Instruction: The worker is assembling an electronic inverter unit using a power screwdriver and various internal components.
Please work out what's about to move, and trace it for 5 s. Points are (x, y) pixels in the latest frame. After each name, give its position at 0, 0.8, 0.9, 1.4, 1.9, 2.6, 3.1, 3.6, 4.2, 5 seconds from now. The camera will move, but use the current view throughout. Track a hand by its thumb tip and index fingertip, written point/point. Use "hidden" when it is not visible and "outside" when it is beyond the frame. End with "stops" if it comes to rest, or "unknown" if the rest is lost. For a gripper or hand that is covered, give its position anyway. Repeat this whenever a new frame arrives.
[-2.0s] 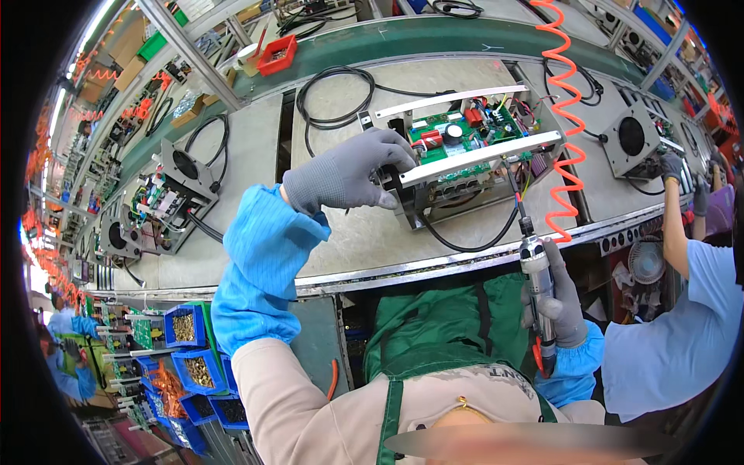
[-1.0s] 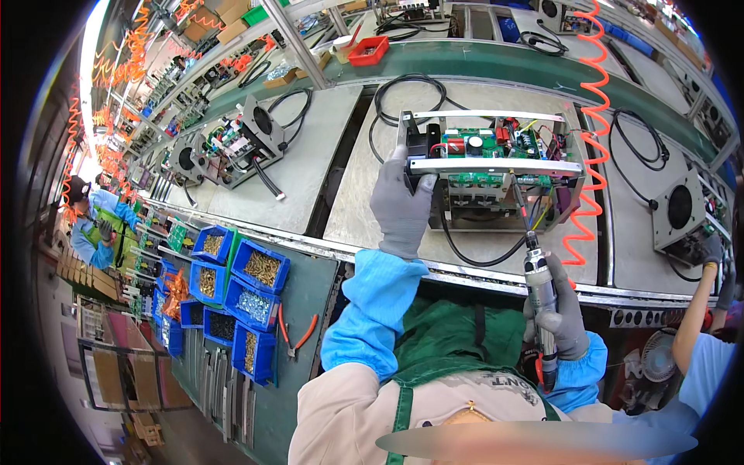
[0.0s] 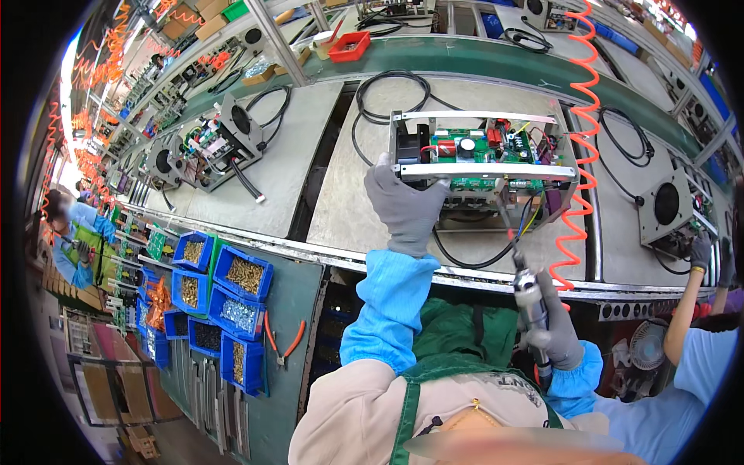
silver pneumatic screwdriver: (531, 309) (492, 234) (486, 224) stops
open inverter unit with metal rails and green circuit board: (481, 165) (474, 159) (473, 156) (468, 153) (468, 154) (472, 156) (480, 161) (480, 158) (481, 160) (482, 164)
left hand: (443, 179)/(387, 155) (445, 182)/(387, 158) (440, 179)/(388, 157) (442, 181)/(392, 158) (440, 183)/(394, 158) (448, 181)/(398, 155) (456, 187)/(403, 156) (459, 193)/(408, 157) (457, 193)/(407, 148) (401, 122)/(410, 112)
right hand: (528, 332)/(538, 269) (453, 207)/(448, 186) (426, 177)/(425, 158) (426, 183)/(426, 170) (437, 187)/(442, 172) (449, 179)/(443, 136) (433, 127)/(431, 118) (423, 124)/(429, 116) (426, 127)/(432, 119) (441, 131)/(449, 124)

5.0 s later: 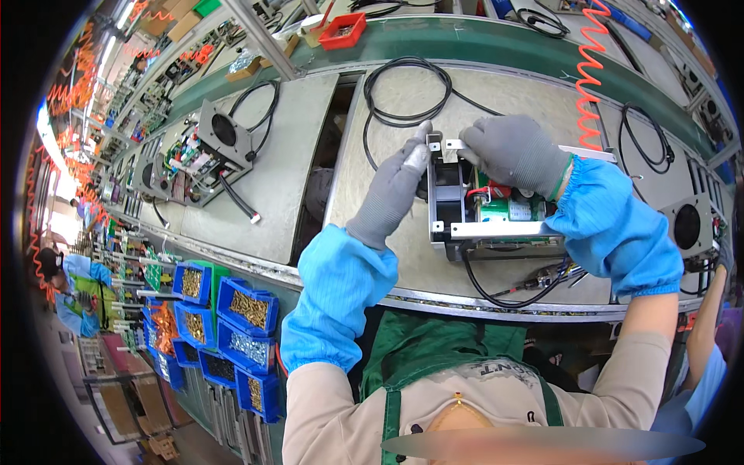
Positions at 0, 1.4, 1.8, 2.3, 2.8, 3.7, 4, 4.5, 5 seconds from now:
silver pneumatic screwdriver: (550, 276) (550, 276) (550, 276) (550, 276) (550, 276) (550, 276) (550, 276) (588, 300) (623, 426)
left hand: (421, 150)/(429, 131) (437, 164)/(459, 165) (440, 164)/(460, 167) (438, 173)/(464, 167) (446, 187)/(428, 137) (457, 265)/(424, 202) (457, 307)/(459, 284) (500, 351)/(514, 331) (560, 356)/(568, 311)
right hand: (468, 155)/(477, 144) (470, 165)/(471, 149) (477, 170)/(477, 154) (478, 174)/(480, 157) (490, 174)/(497, 154) (536, 291)/(533, 268) (570, 282)/(581, 276) (585, 270)/(589, 257) (612, 303)/(630, 261)

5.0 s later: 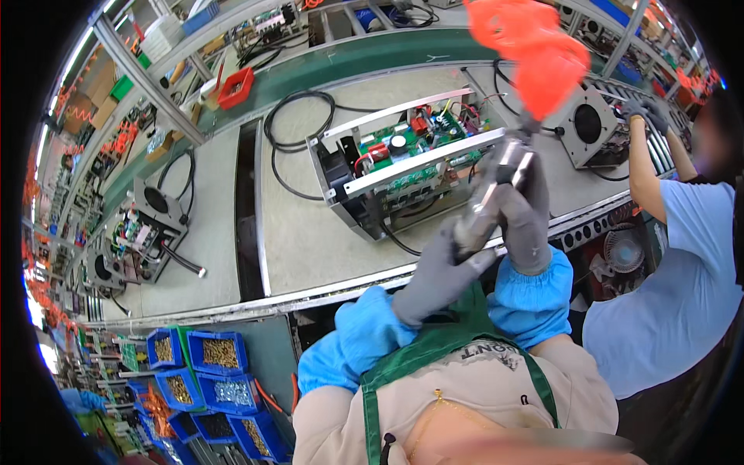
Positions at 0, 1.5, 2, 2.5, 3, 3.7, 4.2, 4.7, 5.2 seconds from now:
silver pneumatic screwdriver: (498, 186) (457, 79) (356, 32) (342, 75) (345, 77) (344, 83) (339, 93) (343, 91) (331, 71)
left hand: (492, 258)/(481, 222) (377, 228)/(374, 180) (351, 155)/(346, 136) (359, 151)/(343, 145) (360, 152)/(346, 144) (362, 154)/(352, 145) (362, 150)/(352, 144) (362, 154)/(350, 146) (329, 71)/(340, 78)
right hand: (500, 181)/(502, 146) (471, 72)/(414, 40) outside/(328, 4) (310, 47)/(320, 59) (313, 51)/(321, 61) (316, 60)/(322, 70) (313, 74)/(319, 82) (319, 71)/(326, 78) (313, 41)/(314, 54)

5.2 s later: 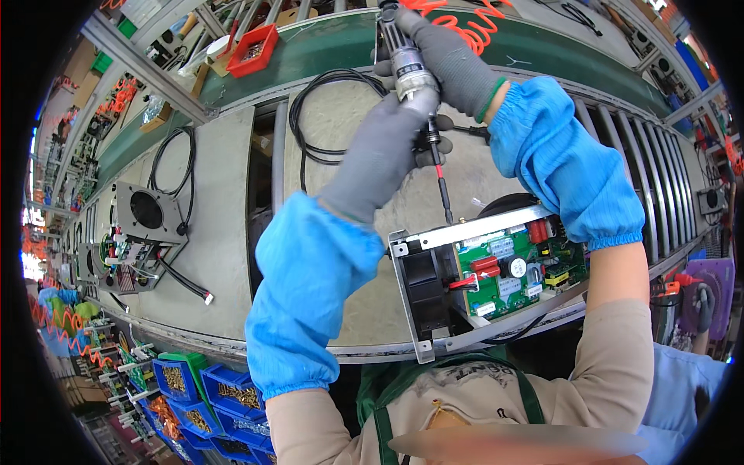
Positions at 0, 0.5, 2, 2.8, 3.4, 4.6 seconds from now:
silver pneumatic screwdriver: (412, 74) (391, 97) (442, 185) (442, 185) (442, 185) (433, 163)
open inverter unit with metal rails and green circuit board: (494, 277) (494, 277) (516, 270) (511, 275) (503, 277) (503, 279)
left hand: (423, 93)/(432, 99) (397, 149)/(380, 131) (438, 249)/(463, 222) (432, 278)/(480, 232) (430, 289)/(485, 230) (429, 280)/(483, 230)
right hand: (392, 19)/(387, 38) (414, 42)/(424, 66) (463, 239)/(461, 221) (461, 234)/(457, 195) (491, 138)/(493, 132) (423, 149)/(431, 128)

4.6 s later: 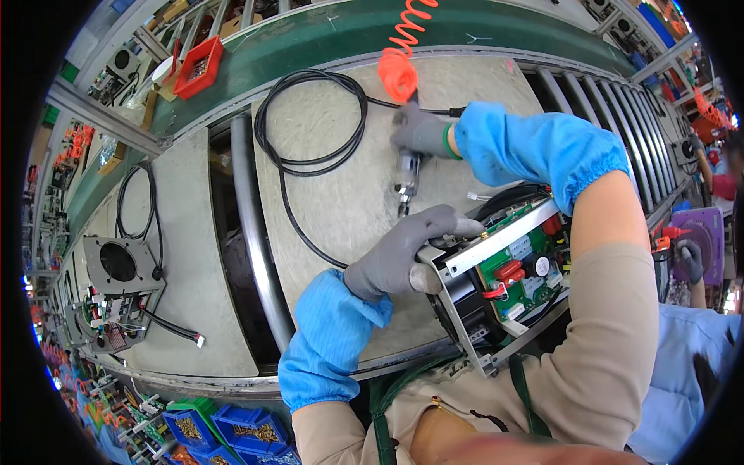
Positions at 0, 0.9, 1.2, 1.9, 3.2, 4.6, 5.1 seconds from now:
silver pneumatic screwdriver: (409, 160) (470, 100) (432, 107) (430, 134) (440, 86) (435, 92) (426, 100)
open inverter unit with metal rails and green circuit board: (507, 279) (502, 247) (507, 251) (510, 257) (511, 276) (516, 266) (519, 269)
left hand: (432, 300)/(475, 227) (445, 272)/(465, 220) (453, 265)/(467, 223) (452, 277)/(471, 213) (443, 304)/(473, 231) (460, 296)/(475, 230) (460, 298)/(475, 230)
right hand: (393, 145)/(397, 120) (433, 44)/outside (408, 71)/(391, 34) (407, 125)/(393, 93) (390, 33)/(392, 50) (386, 48)/(389, 65) (380, 60)/(384, 76)

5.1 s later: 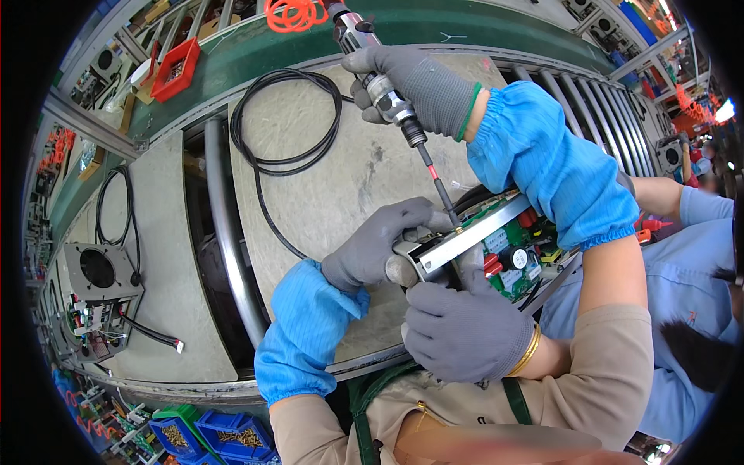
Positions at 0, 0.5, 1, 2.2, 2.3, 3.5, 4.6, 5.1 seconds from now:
silver pneumatic screwdriver: (384, 93) (383, 92) (385, 54) (490, 427) (495, 415) (527, 306) (517, 326) (463, 345)
open inverter unit with metal rails and green circuit board: (495, 265) (493, 264) (481, 239) (611, 183) stops
left hand: (429, 294)/(445, 226) (440, 278)/(445, 228) (437, 249)/(445, 220) (451, 428)/(445, 368) (456, 427)/(451, 366) (117, 241)/(117, 251) (500, 371)/(493, 334) (478, 375)/(454, 343)
right hand: (345, 58)/(351, 73) (346, 58)/(351, 72) (345, 20)/(355, 35) outside outside/(474, 448) (513, 322)/(548, 273) (524, 352)/(519, 307) (631, 272)/(629, 244)

